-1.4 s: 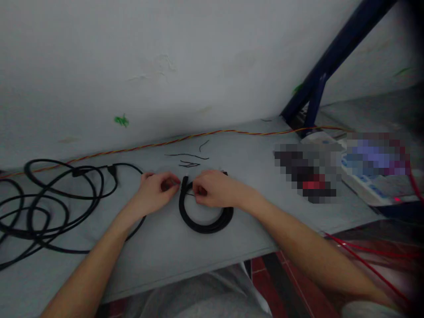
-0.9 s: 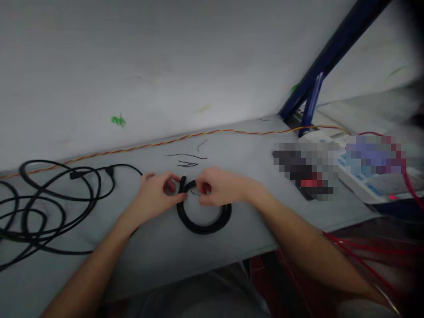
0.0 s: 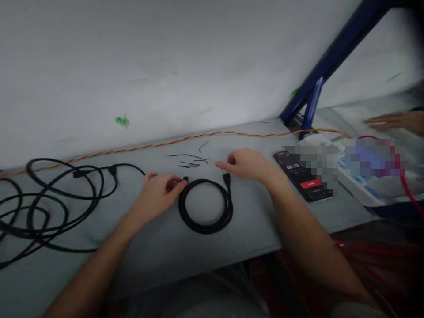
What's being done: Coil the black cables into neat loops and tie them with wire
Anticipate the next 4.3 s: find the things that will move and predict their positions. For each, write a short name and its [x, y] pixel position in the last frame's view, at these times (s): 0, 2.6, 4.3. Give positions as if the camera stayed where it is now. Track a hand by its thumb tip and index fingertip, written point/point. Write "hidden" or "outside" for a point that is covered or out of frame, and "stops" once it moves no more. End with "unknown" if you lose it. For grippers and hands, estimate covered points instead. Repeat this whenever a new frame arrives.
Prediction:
black HDMI cable: [206, 206] [118, 146] [20, 215]
left hand: [188, 183]/[183, 184] outside unknown
right hand: [217, 164]/[230, 170] [237, 124]/[229, 124] [200, 159]/[191, 150]

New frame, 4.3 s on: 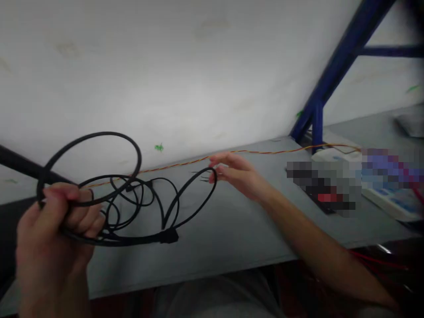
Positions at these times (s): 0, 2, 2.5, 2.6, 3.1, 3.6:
black HDMI cable: [126, 199] hidden [145, 215] stops

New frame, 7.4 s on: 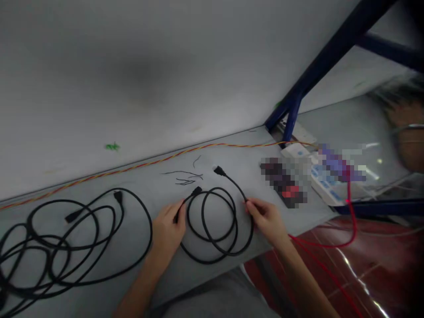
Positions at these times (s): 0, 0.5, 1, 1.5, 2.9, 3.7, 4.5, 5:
black HDMI cable: [216, 223] [207, 227] [195, 230] [191, 245] [206, 253] [189, 231] [185, 233] [176, 240]
left hand: [184, 207]/[185, 201] [187, 216]/[183, 202] [178, 227]/[172, 205] [178, 230]/[182, 211] [181, 281]/[181, 258] [171, 255]/[172, 234] [163, 276]/[173, 250] [178, 267]/[182, 262]
right hand: [245, 202]/[241, 204] [231, 206]/[227, 204] [210, 208]/[205, 206] [194, 208]/[187, 207] [231, 249]/[221, 227] [213, 237]/[207, 216] [201, 215]/[193, 207] [163, 221]/[156, 217]

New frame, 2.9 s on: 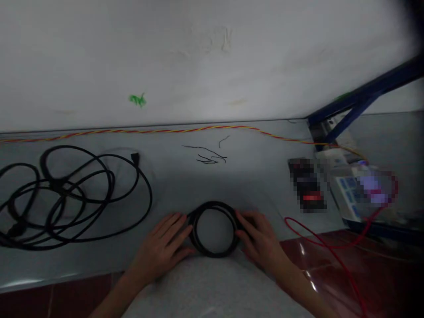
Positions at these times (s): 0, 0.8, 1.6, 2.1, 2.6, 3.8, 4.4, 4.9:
black HDMI cable: [214, 229] [203, 206] [199, 208] [190, 212] [195, 199] [197, 203] [193, 203] [194, 207]
left hand: [189, 247]/[192, 229] [181, 224]/[187, 207] [173, 240]/[187, 221] [188, 236]/[192, 232] [206, 223]/[215, 215] [182, 210]/[183, 195] [180, 209]/[182, 194] [176, 204]/[179, 190]
right hand: [239, 231]/[236, 211] [225, 218]/[222, 197] [217, 195]/[209, 186] [179, 192]/[172, 187] [221, 225]/[210, 211] [214, 215]/[214, 200] [195, 187]/[188, 175] [194, 188]/[183, 182]

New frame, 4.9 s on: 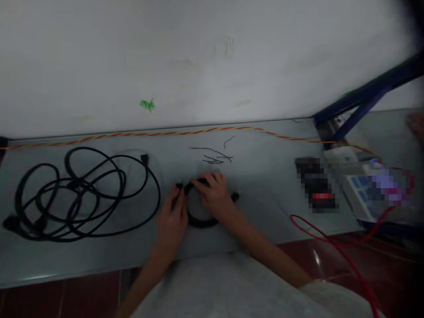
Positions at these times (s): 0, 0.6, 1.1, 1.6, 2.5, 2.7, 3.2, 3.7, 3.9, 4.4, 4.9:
black HDMI cable: [201, 205] [203, 206] [207, 204] [211, 205] [209, 208] [209, 208] [206, 210] [210, 208] [207, 209] [208, 213] [214, 210]
left hand: [184, 202]/[186, 189] [193, 205]/[194, 197] [187, 204]/[189, 194] [191, 207]/[202, 183] [195, 195]/[203, 185] [191, 198]/[203, 185] [189, 201]/[209, 185] [187, 210]/[197, 194] [189, 204]/[195, 188] [202, 189]/[206, 184] [201, 189]/[201, 190]
right hand: [201, 187]/[190, 181] [199, 189]/[191, 181] [224, 212]/[231, 198] [234, 215]/[246, 199] [222, 196]/[219, 181] [221, 195]/[216, 179] [221, 202]/[221, 183] [226, 194]/[210, 172] [221, 191]/[201, 173] [216, 189]/[206, 183] [220, 174]/[215, 168]

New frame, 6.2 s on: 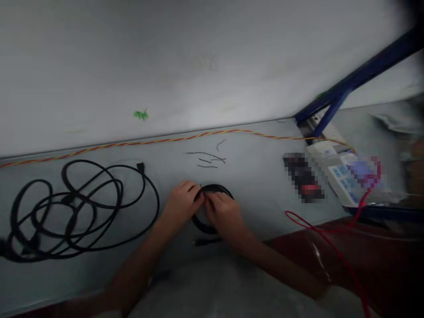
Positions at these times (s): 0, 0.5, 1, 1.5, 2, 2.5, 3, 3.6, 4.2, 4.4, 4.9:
black wire twist tie: [203, 193] [201, 190] [203, 187] [203, 187] [203, 186] [203, 181] [203, 181] [204, 185] [205, 187] [206, 187] [203, 190]
left hand: [201, 193]/[202, 192] [201, 192]/[202, 184] [202, 192]/[203, 191] [202, 192]/[203, 187] [201, 186]/[203, 186] [198, 179]/[202, 183] [202, 183]/[203, 181] [203, 190]/[207, 189] [201, 197]/[206, 194] [201, 195]/[206, 191] [200, 212]/[204, 202]
right hand: [209, 198]/[205, 200] [209, 198]/[206, 199] [209, 185]/[206, 186] [211, 194]/[205, 189] [208, 193]/[202, 186] [208, 192]/[203, 187] [208, 192]/[202, 186] [210, 190]/[203, 187] [211, 188]/[202, 187] [210, 188]/[204, 184] [222, 169]/[218, 166]

